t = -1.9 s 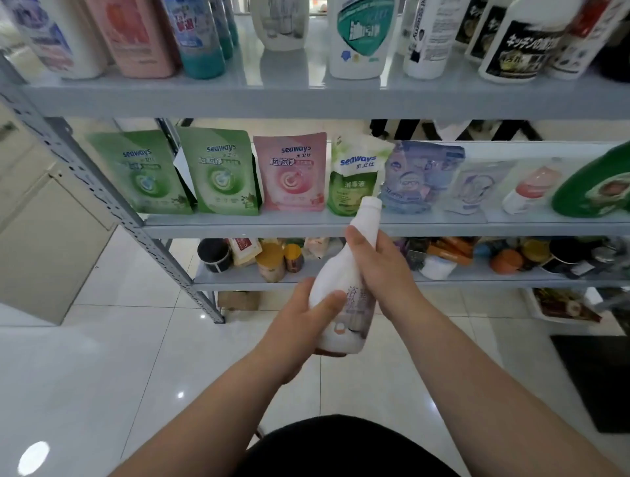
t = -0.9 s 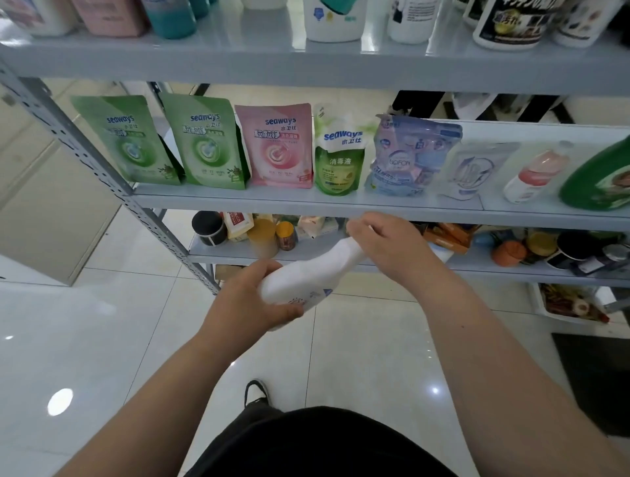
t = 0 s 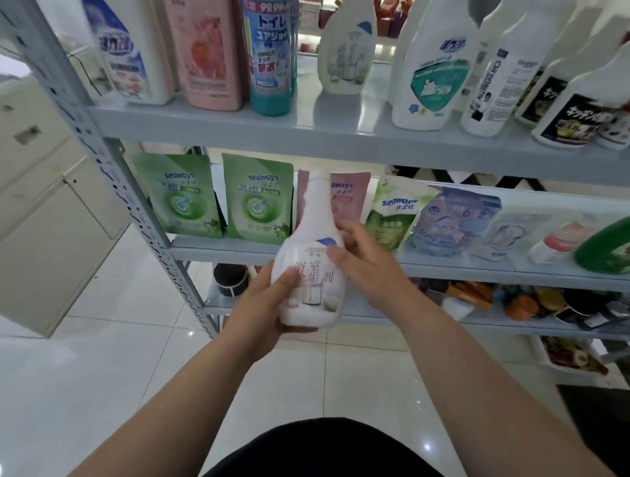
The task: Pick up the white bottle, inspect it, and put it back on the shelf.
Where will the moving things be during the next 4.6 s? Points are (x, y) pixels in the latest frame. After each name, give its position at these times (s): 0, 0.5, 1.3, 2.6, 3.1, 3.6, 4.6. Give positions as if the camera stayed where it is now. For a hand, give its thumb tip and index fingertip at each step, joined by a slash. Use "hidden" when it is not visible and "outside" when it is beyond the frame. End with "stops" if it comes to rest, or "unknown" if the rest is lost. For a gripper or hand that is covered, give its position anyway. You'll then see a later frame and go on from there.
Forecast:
white bathroom cleaner bottle with blue corner label: (312, 261) (328, 195) (423, 72) (351, 57) (349, 41) (341, 30) (340, 71)
white bathroom cleaner bottle with blue corner label: (346, 47) (346, 47) (349, 36) (296, 148) (301, 138) (301, 143) (338, 283)
left hand: (298, 269)/(300, 260) (291, 214)/(311, 196) (355, 57)/(317, 25) (298, 157)/(286, 136) (304, 142)/(293, 123) (302, 143)/(290, 125) (315, 276)/(319, 267)
right hand: (328, 246)/(327, 222) (333, 188)/(344, 149) (435, 74)/(466, 30) (349, 71)/(375, 10) (347, 71)/(334, 12) (342, 65)/(336, 7) (339, 250)/(335, 242)

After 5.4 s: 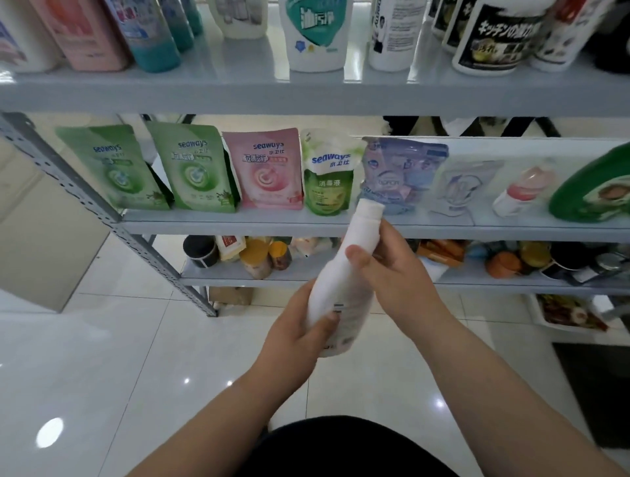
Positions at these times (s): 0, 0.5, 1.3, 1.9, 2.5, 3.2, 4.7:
white bathroom cleaner bottle with blue corner label: (345, 285) (368, 320) (235, 284) (202, 280) (124, 292) (174, 146) outside
left hand: (337, 309)/(334, 275) (337, 313)/(379, 339) unknown
right hand: (349, 246)/(351, 219) (383, 273)/(350, 275) (243, 259)/(261, 221) (205, 242)/(218, 235) (143, 209)/(173, 224) (142, 148)/(178, 120) (233, 39)/outside

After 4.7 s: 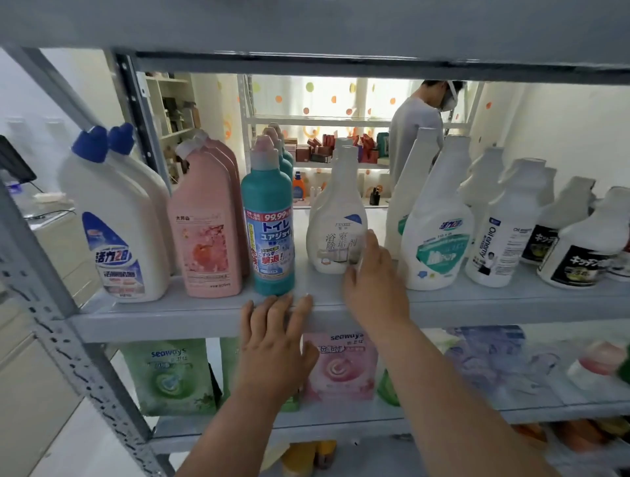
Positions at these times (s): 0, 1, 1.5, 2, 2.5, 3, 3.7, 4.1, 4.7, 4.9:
white bathroom cleaner bottle with blue corner label: (338, 221) (327, 231) stops
white degreaser bottle with teal label: (439, 228) (425, 225) (466, 257) outside outside outside outside outside outside outside
left hand: (308, 344)/(302, 297) (438, 255)/(426, 244) (478, 298)/(454, 282) outside outside outside outside outside outside outside
right hand: (350, 263)/(369, 231) (479, 349)/(472, 300) (526, 328)/(501, 278) (503, 458)/(468, 455) outside outside outside outside outside outside

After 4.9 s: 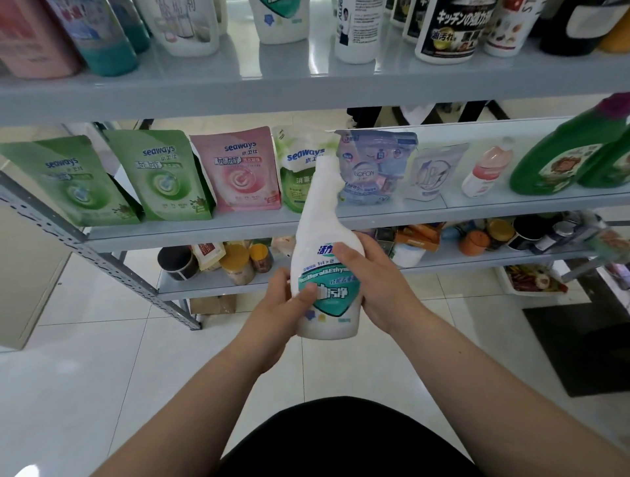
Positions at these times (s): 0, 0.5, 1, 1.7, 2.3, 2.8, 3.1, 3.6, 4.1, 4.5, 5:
white degreaser bottle with teal label: (326, 264) (294, 265) (252, 320) (226, 197) outside outside outside outside outside outside (277, 22)
white degreaser bottle with teal label: (281, 20) (281, 20) (281, 20) (281, 20) (281, 20) outside outside (211, 86) (237, 92) (239, 86) (222, 117)
left hand: (320, 282)/(309, 269) (298, 312)/(273, 266) (244, 361)/(252, 300) (174, 217)/(193, 196) outside (284, 5)/outside outside (213, 117)/(202, 97) (242, 120)/(230, 96) (240, 112)/(227, 92) (229, 143)/(218, 130)
right hand: (330, 248)/(332, 234) (313, 206)/(330, 223) (252, 239)/(271, 243) (193, 204)/(219, 166) outside outside outside outside outside outside (224, 88)/(215, 68)

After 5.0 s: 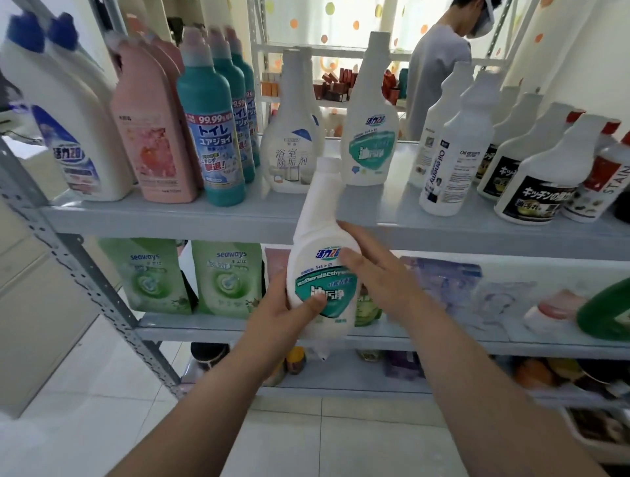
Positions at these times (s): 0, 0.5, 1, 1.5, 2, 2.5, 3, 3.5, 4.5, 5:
white degreaser bottle with teal label: (323, 264) (321, 389) outside outside outside outside outside (353, 462) (337, 270) (382, 147)
left hand: (327, 290)/(313, 270) (315, 425)/(306, 388) outside outside outside outside outside outside/(325, 438) (309, 315)/(313, 279) (321, 208)/(306, 206)
right hand: (338, 248)/(329, 227) (332, 387)/(335, 346) (386, 443)/(356, 423) outside outside/(482, 475) (523, 473)/(489, 461) (454, 455)/(446, 430) (419, 375)/(426, 395) (333, 315)/(353, 268) (371, 176)/(401, 143)

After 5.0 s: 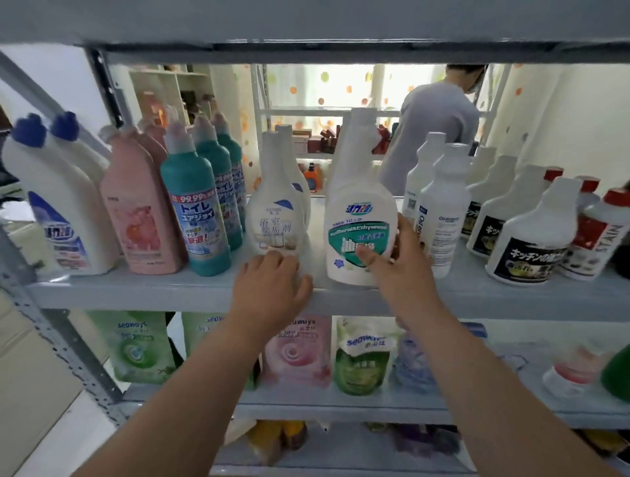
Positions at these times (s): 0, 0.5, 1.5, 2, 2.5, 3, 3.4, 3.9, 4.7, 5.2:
white Oil enemy bottle: (442, 211) (442, 211) (442, 211) (440, 216) (530, 363) outside outside outside outside outside
left hand: (305, 274)/(291, 271) (301, 280)/(287, 278) (426, 296)/(407, 258) (445, 258)/(412, 232) (502, 402)/(508, 365) outside/(455, 445) outside outside outside outside
right hand: (351, 245)/(376, 214) (359, 244)/(373, 217) (485, 332)/(477, 294) (486, 333)/(473, 292) (536, 399)/(516, 343) outside/(470, 440) outside/(482, 471) outside outside/(610, 449) outside

